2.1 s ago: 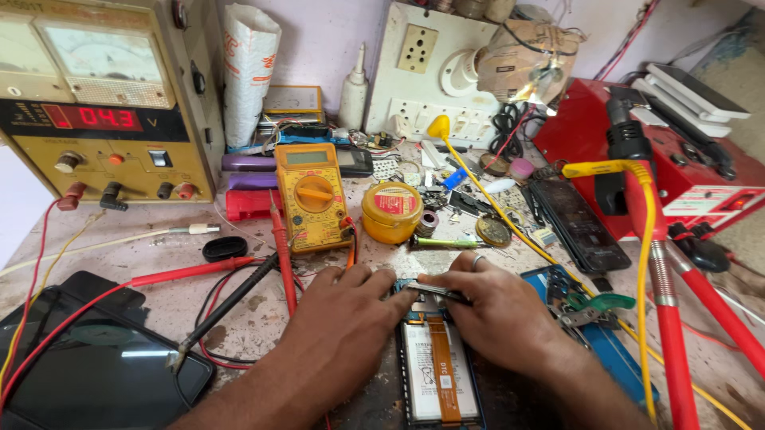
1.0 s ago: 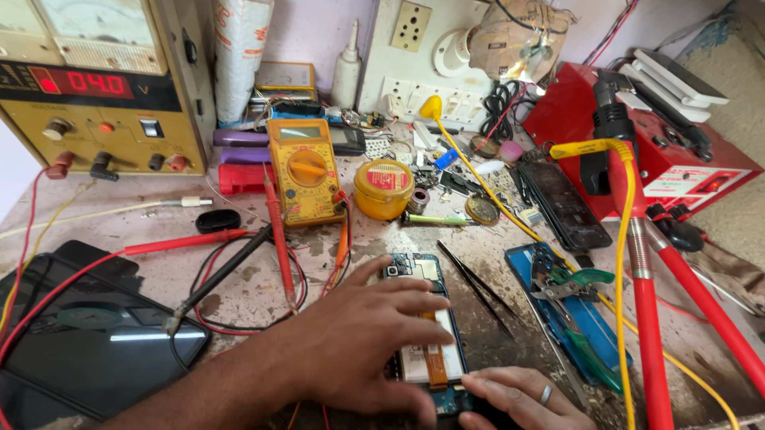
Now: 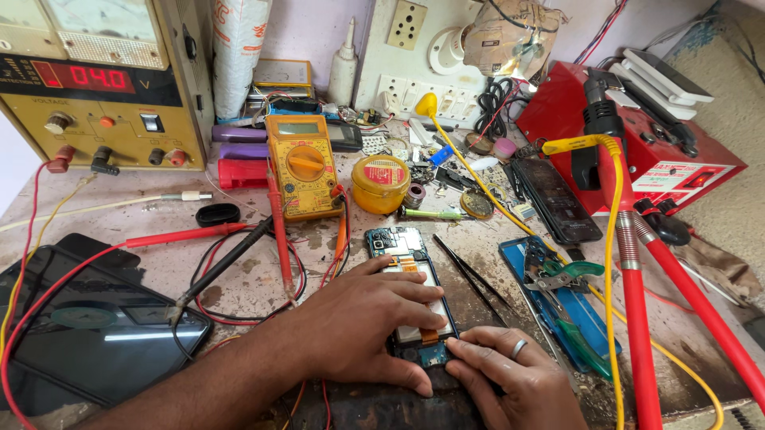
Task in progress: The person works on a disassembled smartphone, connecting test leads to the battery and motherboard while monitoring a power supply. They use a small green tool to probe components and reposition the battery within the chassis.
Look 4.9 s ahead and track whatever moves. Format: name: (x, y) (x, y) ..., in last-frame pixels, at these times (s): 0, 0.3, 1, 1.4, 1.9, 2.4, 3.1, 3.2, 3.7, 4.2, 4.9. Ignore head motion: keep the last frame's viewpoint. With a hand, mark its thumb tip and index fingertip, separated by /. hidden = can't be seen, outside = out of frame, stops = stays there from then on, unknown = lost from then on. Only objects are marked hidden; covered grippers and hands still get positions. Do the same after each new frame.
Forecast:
disassembled smartphone: (421, 311) (420, 309) (419, 308) (421, 310) (415, 302) (408, 304) (408, 303) (409, 304) (408, 303) (412, 306) (417, 303)
left hand: (422, 401)/(438, 329) (419, 401)/(438, 328) (421, 401)/(440, 328) (417, 407)/(442, 330) (394, 378)/(405, 236) (354, 271)/(373, 219) (354, 279)/(376, 223) (354, 278)/(380, 222) (350, 280)/(382, 224) (356, 289)/(379, 269) (357, 283)/(387, 260)
right hand: (454, 368)/(454, 341) (455, 369)/(455, 337) (456, 371)/(455, 347) (457, 370)/(460, 348) (468, 355)/(468, 344) (437, 308)/(425, 294) (426, 278)/(408, 259) (422, 272)/(410, 261) (424, 271)/(411, 260) (431, 273)/(411, 263) (436, 274)/(419, 258)

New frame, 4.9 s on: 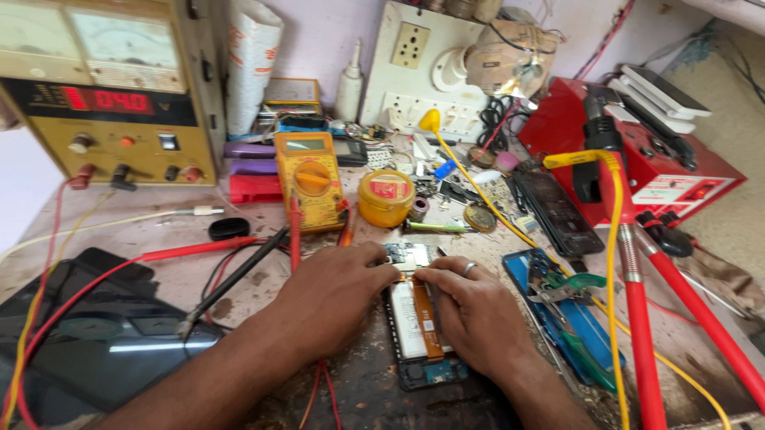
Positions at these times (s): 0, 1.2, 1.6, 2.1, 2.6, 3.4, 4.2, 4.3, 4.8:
disassembled smartphone: (421, 317) (420, 313) (418, 328) (419, 336) (418, 338) (418, 337) (415, 337) stops
green-handled cutting pliers: (568, 288) (570, 281) (637, 289) (627, 287) stops
narrow black speaker cover: hidden (551, 295) (551, 295) (553, 295) (485, 330) (483, 339) stops
black motherboard cover with copper patch: (544, 271) (544, 271) (544, 271) (544, 271) (544, 271) (549, 272) (464, 279) (455, 284) (428, 267)
left hand: (363, 298)/(392, 276) (383, 307)/(406, 274) (391, 308)/(393, 304) (397, 310)/(381, 314) (394, 310)/(382, 312) (396, 311)/(384, 309) (358, 288)/(378, 278) (362, 288)/(377, 280) (362, 291)/(362, 288)
right hand: (439, 289)/(422, 274) (569, 314)/(581, 305) (585, 284)/(595, 282) (573, 323)/(548, 280) (490, 361)/(493, 333) (558, 264)/(583, 242) (485, 276)/(486, 262) (476, 282)/(476, 273) (440, 299)/(439, 278)

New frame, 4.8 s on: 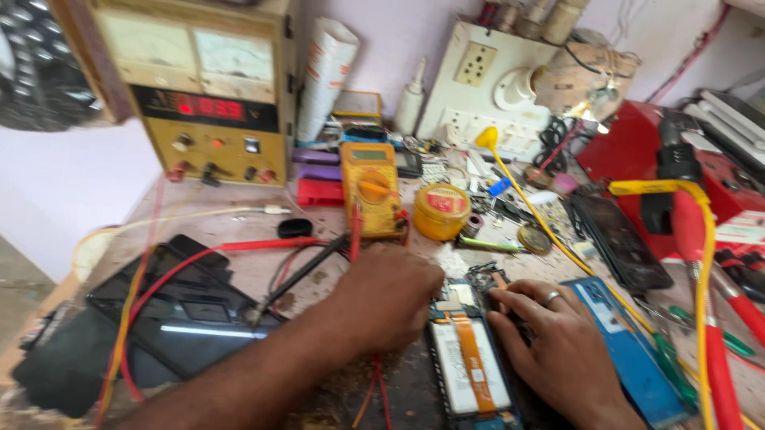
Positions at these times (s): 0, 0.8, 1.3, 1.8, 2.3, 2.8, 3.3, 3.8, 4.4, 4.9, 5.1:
thin red power supply wire: (146, 257) (146, 257) (152, 270) (351, 206) (434, 224) (442, 225) (443, 117) (394, 50) (375, 321) (365, 314) (371, 316)
thin yellow power supply wire: (132, 293) (132, 293) (140, 309) (309, 208) (307, 155) (303, 152) (309, 148) (302, 166) (314, 243) (292, 263) (310, 391)
left hand: (420, 302)/(419, 298) (359, 204)/(349, 192) (156, 232)/(132, 196) (461, 231)/(446, 185) (429, 175)/(423, 103) (429, 138)/(418, 78) (483, 243)/(436, 152) (425, 223)/(431, 224) (444, 260)/(443, 236) (440, 262)/(439, 262) (444, 266)/(444, 264)
right hand: (498, 317)/(498, 295) (509, 309)/(509, 289) (521, 309)/(520, 293) (487, 320)/(469, 253) (529, 358)/(503, 370) (471, 265)/(443, 268) (490, 202)/(469, 215) (487, 237)/(464, 238) (473, 263)/(461, 263) (501, 254)/(478, 258) (488, 264)/(460, 260)

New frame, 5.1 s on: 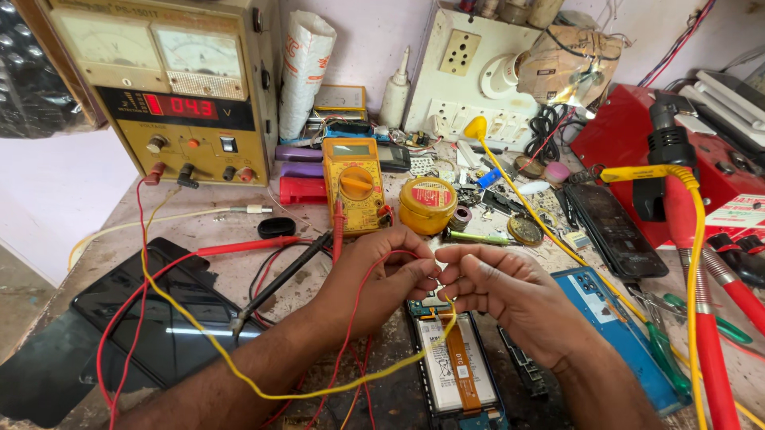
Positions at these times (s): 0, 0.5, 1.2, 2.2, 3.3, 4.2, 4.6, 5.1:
thin red power supply wire: (353, 317) (352, 318) (368, 326) (464, 381) (436, 357) (431, 390) (409, 385) (425, 376)
thin yellow power supply wire: (287, 397) (275, 398) (242, 424) (207, 395) (267, 383) (267, 396) (255, 391) (255, 398)
left hand: (428, 264)/(429, 262) (429, 256)/(431, 260) (432, 272)/(433, 268) (418, 242)/(439, 204) (425, 300)/(423, 296) (426, 309)/(430, 304) (423, 309)/(429, 301) (422, 313)/(439, 304)
right hand: (473, 262)/(446, 257) (457, 280)/(462, 266) (446, 288)/(436, 256) (413, 301)/(420, 283) (493, 295)/(489, 275) (461, 340)/(464, 316) (437, 388)/(454, 318) (484, 318)/(481, 297)

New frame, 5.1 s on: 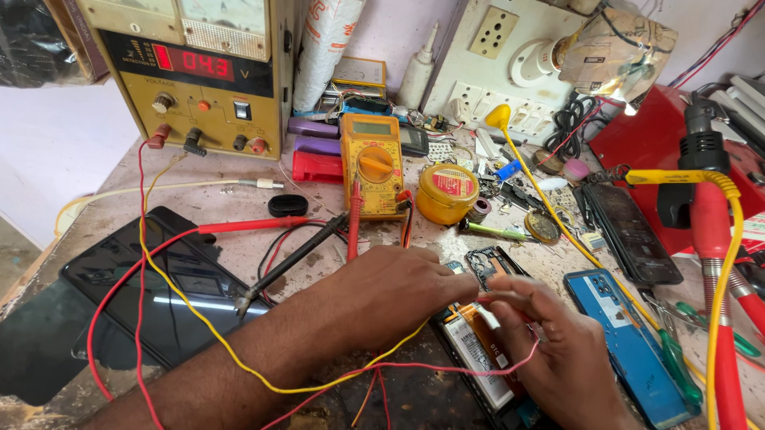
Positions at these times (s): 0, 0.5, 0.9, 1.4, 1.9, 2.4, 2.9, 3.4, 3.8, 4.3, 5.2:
disassembled smartphone: (475, 344) (481, 339) (471, 330) (466, 324) (461, 352) (457, 373) (459, 322) (474, 322) (476, 321) (473, 320) (463, 329)
thin red power supply wire: (436, 368) (445, 366) (438, 377) (400, 334) (398, 345) (395, 352) (398, 349) (411, 327) (420, 331) (443, 378) (430, 388)
thin yellow power supply wire: (263, 382) (275, 378) (258, 390) (259, 390) (264, 388) (263, 382) (271, 385) (262, 386) (261, 392) (248, 390) (253, 398)
left hand: (441, 305)/(459, 296) (440, 301)/(458, 288) (440, 301)/(443, 288) (446, 294)/(448, 283) (440, 300)/(448, 279) (439, 292)/(443, 271) (440, 300)/(448, 278) (439, 299)/(453, 272) (439, 304)/(458, 269) (438, 299)/(458, 268) (430, 321)/(455, 285)
right hand: (501, 313)/(498, 292) (498, 315)/(496, 301) (493, 328)/(497, 317) (485, 301)/(479, 284) (458, 313)/(466, 307) (452, 318)/(459, 303) (480, 348)/(467, 331) (509, 291)/(502, 261) (509, 299)/(503, 271) (488, 319)/(482, 301) (470, 318)/(476, 312)

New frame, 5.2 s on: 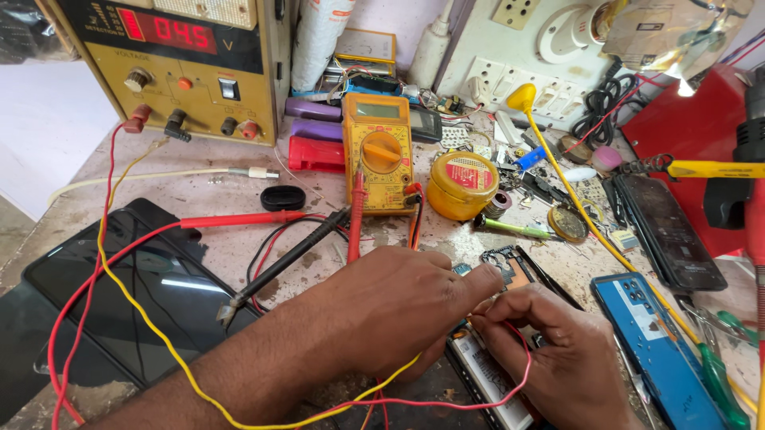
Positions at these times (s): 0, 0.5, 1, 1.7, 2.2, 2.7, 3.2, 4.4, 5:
thin red power supply wire: (436, 404) (430, 391) (428, 385) (422, 379) (418, 379) (417, 378) (419, 378) (421, 378) (424, 381)
thin yellow power supply wire: (233, 423) (234, 414) (236, 410) (233, 402) (234, 405) stops
right hand: (483, 327)/(490, 320) (481, 325)/(486, 317) (480, 327)/(485, 315) (480, 326)/(484, 310) (472, 327)/(481, 306) (473, 329)/(480, 305) (478, 326)/(482, 307) (481, 328)/(484, 316) (483, 332)/(485, 313)

